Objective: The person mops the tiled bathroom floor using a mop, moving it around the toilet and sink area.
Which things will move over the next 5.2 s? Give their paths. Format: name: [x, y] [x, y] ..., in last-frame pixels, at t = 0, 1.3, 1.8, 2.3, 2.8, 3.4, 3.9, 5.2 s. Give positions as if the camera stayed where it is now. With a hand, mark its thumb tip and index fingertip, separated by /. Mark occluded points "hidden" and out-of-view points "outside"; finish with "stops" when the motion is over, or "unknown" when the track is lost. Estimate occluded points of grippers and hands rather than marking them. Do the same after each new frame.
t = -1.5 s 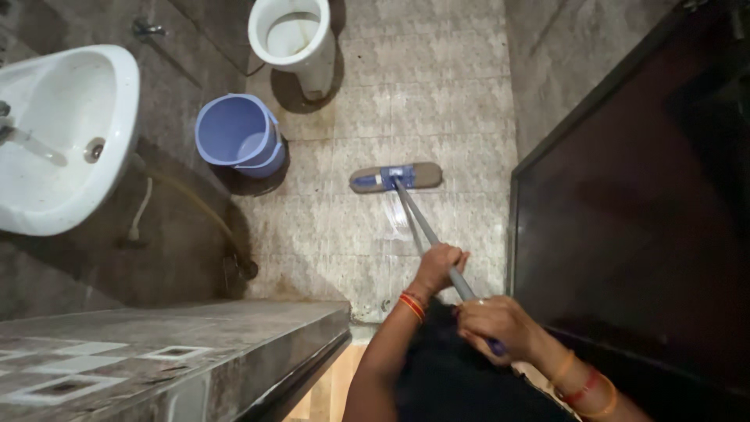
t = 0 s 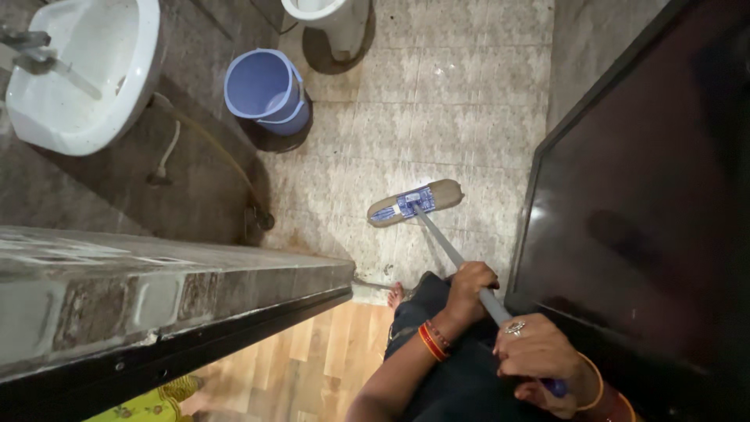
flat mop with blue head and grey handle: [416, 206] [387, 172] [375, 180] [317, 112] [308, 122] [346, 186] [307, 147] [349, 213]
left hand: [496, 292]/[493, 286] [460, 252]/[460, 246] [464, 248]/[462, 239] [386, 197]/[388, 195] [392, 204]/[394, 199] [430, 236]/[430, 233] [381, 215]/[381, 212] [459, 258]/[450, 250]
right hand: [515, 391]/[509, 377] [470, 300]/[466, 296] [478, 281]/[468, 263] [397, 238]/[376, 238] [408, 248]/[394, 247] [437, 274]/[428, 258] [376, 245]/[369, 230] [480, 281]/[467, 269]

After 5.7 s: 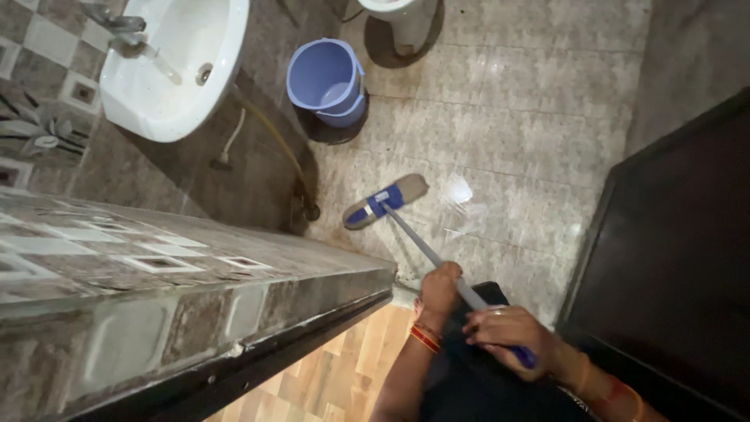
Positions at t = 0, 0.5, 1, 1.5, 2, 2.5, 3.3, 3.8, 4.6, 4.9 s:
flat mop with blue head and grey handle: [384, 204] [333, 169] [373, 208] [498, 266] [509, 217] [479, 139] [505, 242] [489, 146] [492, 191] [508, 258]
left hand: [460, 283]/[458, 278] [411, 240]/[413, 235] [470, 261]/[467, 254] [574, 362]/[586, 341] [548, 323]/[552, 315] [494, 277]/[501, 249] [573, 368]/[541, 367] [525, 275]/[511, 275] [544, 329]/[540, 319] [560, 363]/[560, 356]
right hand: [487, 344]/[479, 338] [434, 286]/[428, 283] [504, 312]/[495, 307] outside outside [486, 327]/[489, 324] outside [499, 308]/[498, 311] [521, 369]/[517, 361] outside

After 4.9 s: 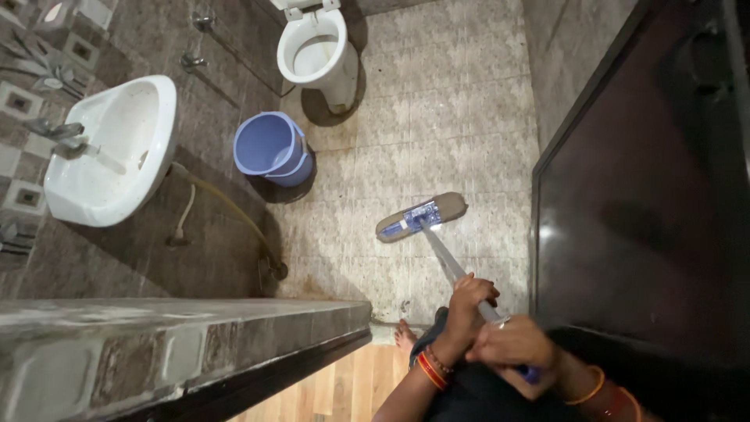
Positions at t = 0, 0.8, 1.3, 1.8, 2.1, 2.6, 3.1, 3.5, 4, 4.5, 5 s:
flat mop with blue head and grey handle: [422, 219] [371, 138] [369, 144] [379, 185] [370, 184] [348, 173] [348, 211] [354, 182] [370, 110] [393, 126] [424, 170]
left hand: [496, 305]/[494, 298] [425, 223]/[420, 211] [427, 242]/[426, 230] [379, 304]/[384, 285] [416, 282]/[417, 266] [393, 300]/[395, 286] [365, 350]/[366, 344] [350, 309]/[345, 304] [404, 207]/[408, 201] [446, 245]/[450, 241] [399, 302]/[395, 291]
right hand: [492, 363]/[480, 360] [422, 256]/[410, 256] [425, 280]/[412, 273] [413, 301]/[404, 293] [405, 297]/[400, 292] [382, 264]/[380, 256] [366, 314]/[370, 309] [361, 286]/[353, 281] [397, 209]/[389, 201] [417, 218]/[414, 215] [396, 288]/[388, 279]

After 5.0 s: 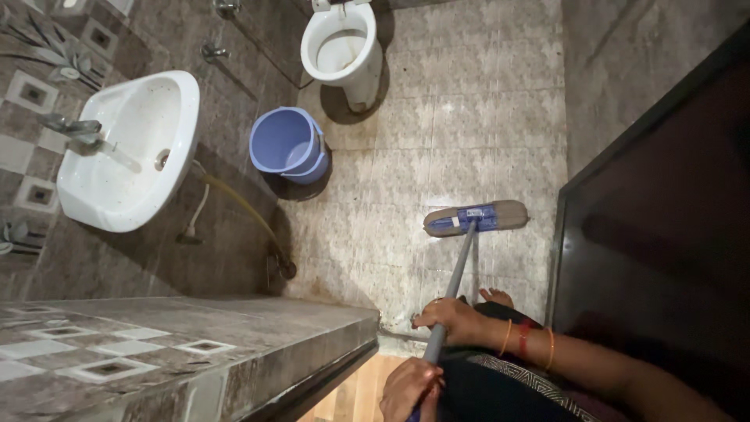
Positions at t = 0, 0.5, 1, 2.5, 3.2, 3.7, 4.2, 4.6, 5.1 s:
flat mop with blue head and grey handle: [475, 222] [489, 162] [499, 71] [470, 201] [489, 116] [464, 184] [457, 205] [461, 141] [456, 133]
left hand: [445, 378]/[442, 368] [488, 312]/[482, 310] [501, 208]/[502, 198] outside/[446, 383] [461, 275]/[453, 256] [417, 376]/[415, 355] outside/[423, 393] [445, 299]/[440, 283] [445, 299]/[433, 276]
right hand: [429, 340]/[421, 328] [451, 270]/[441, 261] [484, 185]/[476, 170] [458, 336]/[445, 338] [461, 274]/[448, 251] [445, 326]/[422, 311] [453, 333]/[434, 309] [452, 286]/[438, 259] [450, 293]/[432, 269]

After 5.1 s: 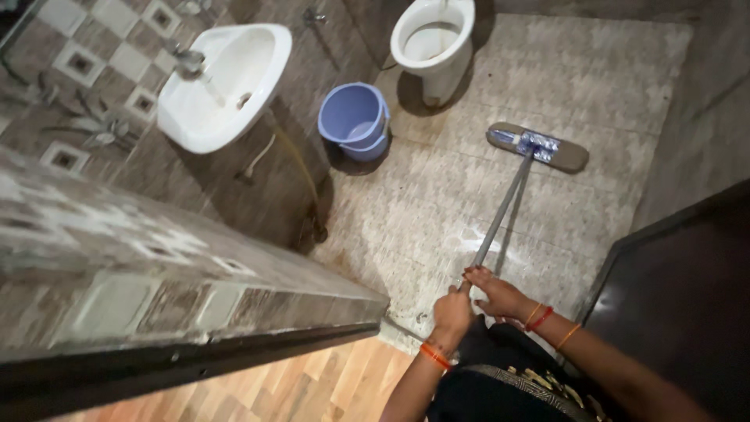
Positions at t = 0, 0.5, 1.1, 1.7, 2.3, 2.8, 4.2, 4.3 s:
flat mop with blue head and grey handle: [533, 149] [483, 240] [513, 170] [503, 175] [463, 241] [486, 158] [485, 185] [488, 176]
left hand: [471, 305]/[465, 279] [389, 408]/[389, 382] [472, 322]/[467, 302] [452, 334]/[448, 313] outside/[428, 417] [481, 320]/[471, 297] [470, 335]/[466, 326] [473, 325]/[469, 316]
right hand: [477, 302]/[465, 273] [410, 376]/[398, 359] [480, 297]/[474, 274] [461, 312]/[449, 295] [447, 378]/[429, 378] [473, 273]/[460, 265] [466, 292]/[462, 289] [471, 283]/[463, 277]

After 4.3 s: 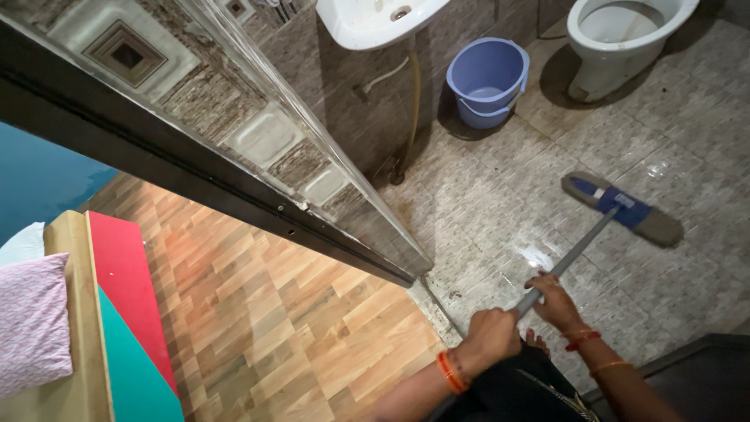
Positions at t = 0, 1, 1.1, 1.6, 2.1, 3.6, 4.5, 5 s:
flat mop with blue head and grey handle: [619, 209] [546, 257] [567, 262] [716, 243] [707, 259] outside [688, 323] [734, 285]
left hand: [511, 333]/[511, 323] [372, 404]/[376, 380] [385, 398]/[387, 374] [521, 361]/[526, 337] [473, 358]/[489, 333] [552, 338]/[553, 323] [517, 398]/[498, 416] [559, 319]/[549, 330]
right hand: [525, 296]/[521, 287] [418, 374]/[418, 362] [433, 364]/[433, 357] [541, 326]/[538, 318] [504, 340]/[504, 328] [561, 312]/[566, 311] [479, 397]/[486, 387] [506, 315]/[525, 322]

